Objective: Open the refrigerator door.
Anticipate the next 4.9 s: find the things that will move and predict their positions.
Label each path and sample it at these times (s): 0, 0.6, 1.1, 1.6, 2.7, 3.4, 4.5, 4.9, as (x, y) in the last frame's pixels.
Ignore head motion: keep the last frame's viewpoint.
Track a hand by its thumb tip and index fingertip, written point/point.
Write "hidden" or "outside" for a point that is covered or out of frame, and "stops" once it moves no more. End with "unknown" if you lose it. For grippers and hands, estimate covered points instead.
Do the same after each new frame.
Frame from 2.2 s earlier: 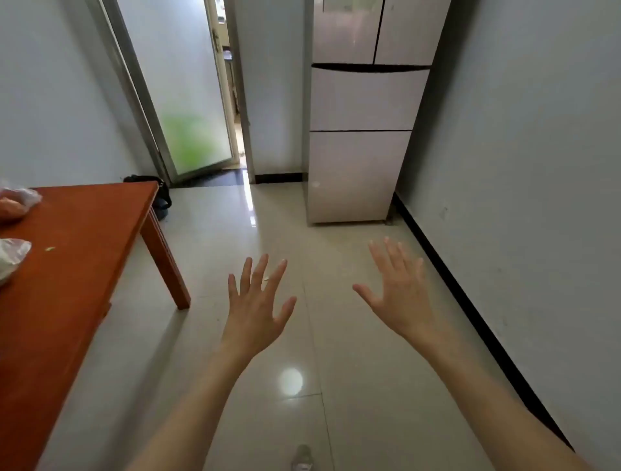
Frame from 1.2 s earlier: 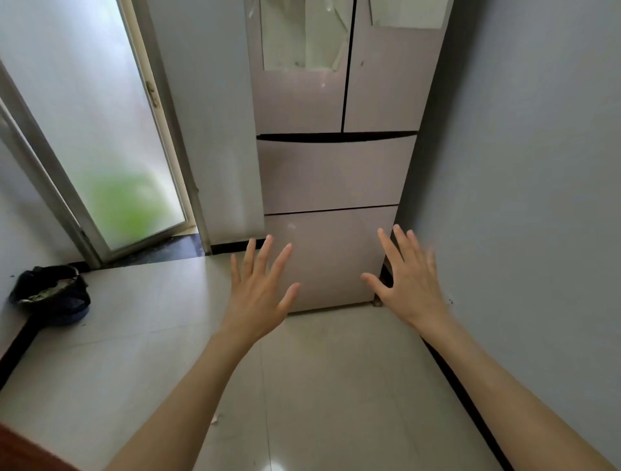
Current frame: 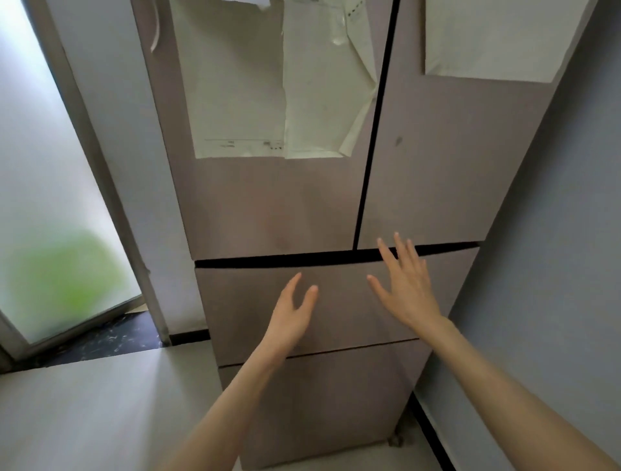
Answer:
left-hinged upper refrigerator door: (277, 126) (260, 140) (264, 135) (269, 150) (118, 166) (81, 141) (208, 144) (208, 144)
left hand: (314, 287)/(299, 270) (321, 231)/(323, 240) (322, 232)/(325, 242) (314, 259)/(321, 273) (36, 383)/(39, 371) (20, 340)/outside (369, 175)/(357, 151) (380, 137)/(359, 132)
right hand: (369, 273)/(381, 235) (370, 232)/(377, 191) (371, 231)/(379, 188) (366, 222)/(375, 187) (219, 303)/(224, 269) (135, 328)/(85, 281) (393, 187)/(405, 146) (384, 195)/(404, 148)

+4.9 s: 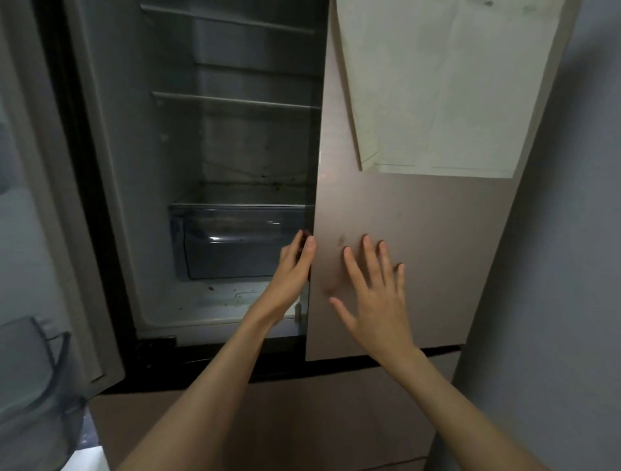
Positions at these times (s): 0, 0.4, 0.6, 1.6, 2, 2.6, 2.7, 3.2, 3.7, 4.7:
right-hinged upper refrigerator door: (422, 180) (414, 182) (421, 190) (582, 189) (587, 170) (593, 145) (590, 145) (566, 185) stops
clear plastic crisper drawer: (247, 244) (247, 244) (247, 244) (247, 244) (247, 244) (247, 244) (247, 244) (247, 244) (247, 244) (286, 252)
left hand: (317, 235)/(302, 223) (324, 240)/(323, 240) (334, 273)/(322, 253) (605, 432)/(619, 341) (547, 277)/(588, 184) outside outside (438, 335)/(446, 282) (281, 265)/(283, 233) (279, 227)/(273, 207)
right hand: (331, 298)/(350, 245) (318, 307)/(351, 256) (325, 333)/(374, 271) outside outside outside outside (486, 357)/(493, 302) (350, 257)/(355, 226) (346, 230)/(357, 218)

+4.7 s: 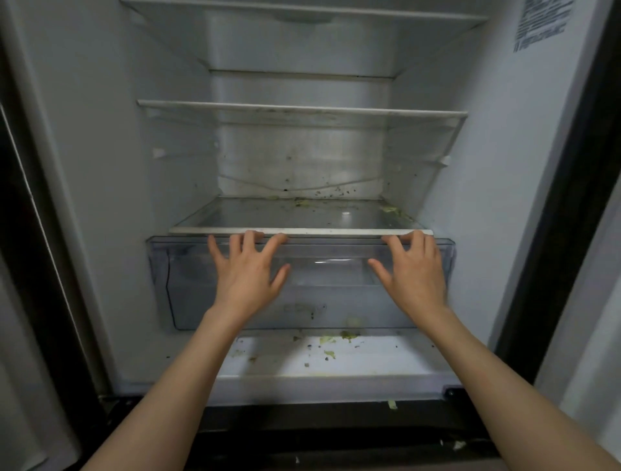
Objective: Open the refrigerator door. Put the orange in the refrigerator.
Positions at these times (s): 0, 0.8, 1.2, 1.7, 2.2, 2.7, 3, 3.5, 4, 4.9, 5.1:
clear plastic crisper drawer: (303, 284) (302, 309) (302, 313) (288, 294) (288, 294) hidden hidden hidden hidden hidden hidden
left hand: (287, 260)/(282, 233) (282, 289)/(274, 258) (277, 301)/(272, 262) outside/(255, 428) unknown
right hand: (376, 263)/(392, 247) (395, 284)/(412, 263) (401, 287)/(416, 263) (364, 462)/(365, 400) outside unknown

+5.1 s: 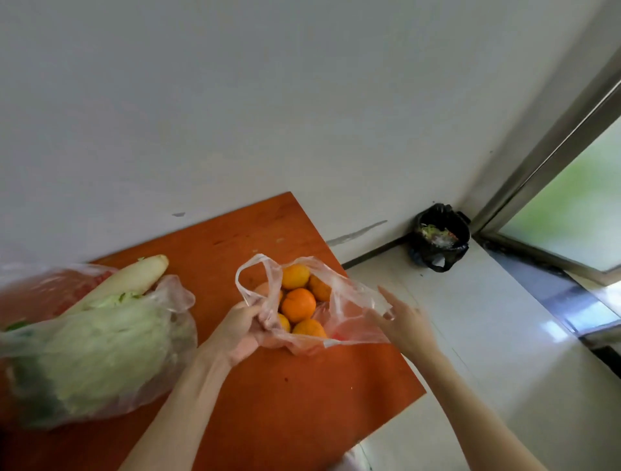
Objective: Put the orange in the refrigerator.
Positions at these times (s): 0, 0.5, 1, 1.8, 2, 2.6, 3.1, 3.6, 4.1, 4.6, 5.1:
clear plastic bag of oranges: (309, 306) (318, 336) (312, 339) (322, 335) (316, 330) stops
yellowish orange: (295, 277) (295, 277) (295, 277) (295, 277) (295, 277) (306, 303) (307, 301) (311, 324) outside hidden hidden
orange: (321, 286) (321, 286) (321, 286) (321, 286) (321, 286) (334, 299) (331, 302) (347, 332) outside hidden hidden
left hand: (273, 311)/(263, 312) (279, 339)/(280, 341) (238, 319)/(248, 313) (249, 296)/(242, 284) (310, 324)/(316, 322) (299, 311)/(311, 292) (299, 307)/(320, 290) (318, 342)/(328, 299) outside unknown
right hand: (365, 303)/(376, 283) (393, 313)/(381, 325) (377, 332)/(367, 339) (405, 289)/(411, 292) (382, 286)/(380, 284) (336, 302)/(325, 286) (337, 321)/(323, 285) (329, 348)/(343, 294) outside unknown

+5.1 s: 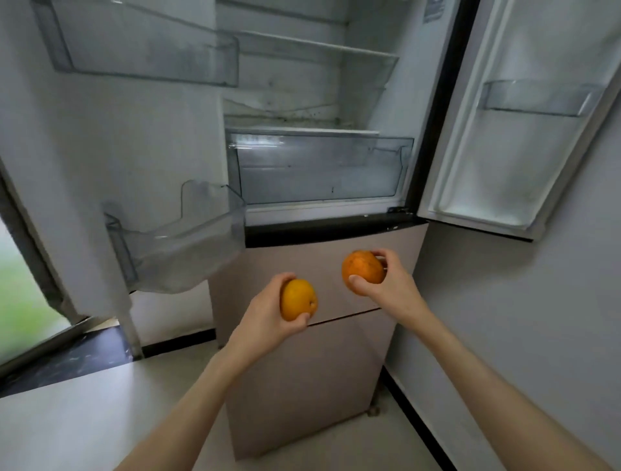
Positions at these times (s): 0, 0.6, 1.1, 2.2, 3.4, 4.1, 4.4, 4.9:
yellowish orange: (298, 300) (337, 157) (311, 130) (310, 185) stops
orange: (363, 271) (384, 142) (354, 138) hidden hidden hidden hidden hidden
left hand: (313, 314)/(298, 269) (354, 160)/(342, 134) (330, 120)/(312, 115) (326, 172)/(320, 152) unknown
right hand: (347, 276)/(366, 247) (376, 142)/(383, 125) (346, 130)/(348, 134) (355, 169)/(352, 146) unknown

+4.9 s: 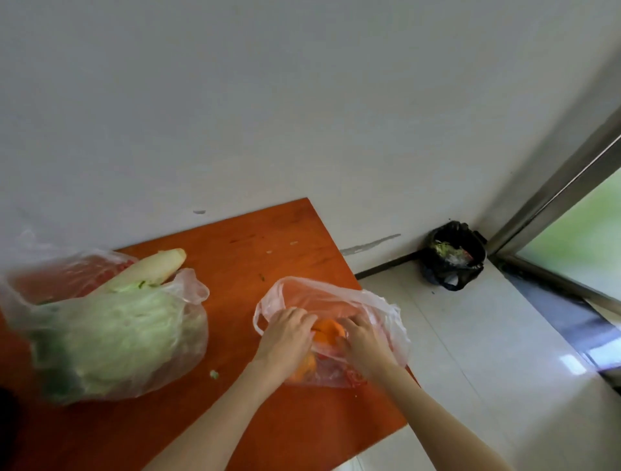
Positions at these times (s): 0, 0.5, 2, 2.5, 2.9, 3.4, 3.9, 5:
orange: (328, 332) (321, 335) (442, 416) outside hidden hidden hidden hidden
orange: hidden hidden (385, 404) outside hidden hidden hidden hidden
left hand: (314, 325)/(319, 307) (293, 336)/(301, 310) (388, 429)/(415, 386) outside unknown
right hand: (338, 327)/(332, 312) (315, 347)/(323, 309) (428, 433)/(456, 386) outside unknown

